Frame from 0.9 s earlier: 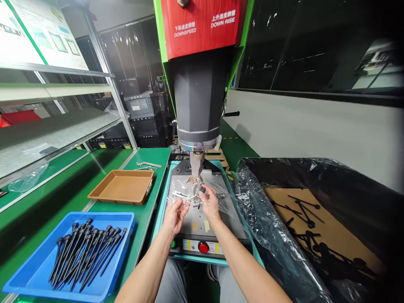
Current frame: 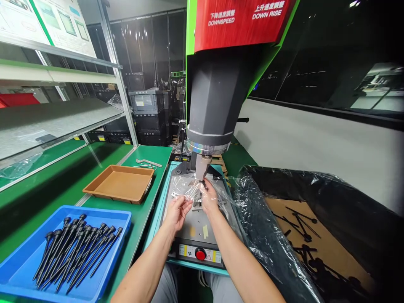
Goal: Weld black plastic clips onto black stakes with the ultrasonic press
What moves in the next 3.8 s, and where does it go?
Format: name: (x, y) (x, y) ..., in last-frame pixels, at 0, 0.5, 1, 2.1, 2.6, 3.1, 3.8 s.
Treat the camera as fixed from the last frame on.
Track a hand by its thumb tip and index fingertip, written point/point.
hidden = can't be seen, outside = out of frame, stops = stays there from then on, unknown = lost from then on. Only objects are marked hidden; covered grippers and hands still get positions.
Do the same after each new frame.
clear plastic film sheet: (187, 189) (187, 190) (187, 190) (189, 192) (192, 192) (200, 196) (199, 194)
left hand: (185, 196)/(183, 197) (183, 196)/(181, 198) (182, 197)/(181, 198) (181, 203)/(180, 204) (178, 209)/(178, 213) (207, 199)/(207, 187) (205, 200)/(204, 189)

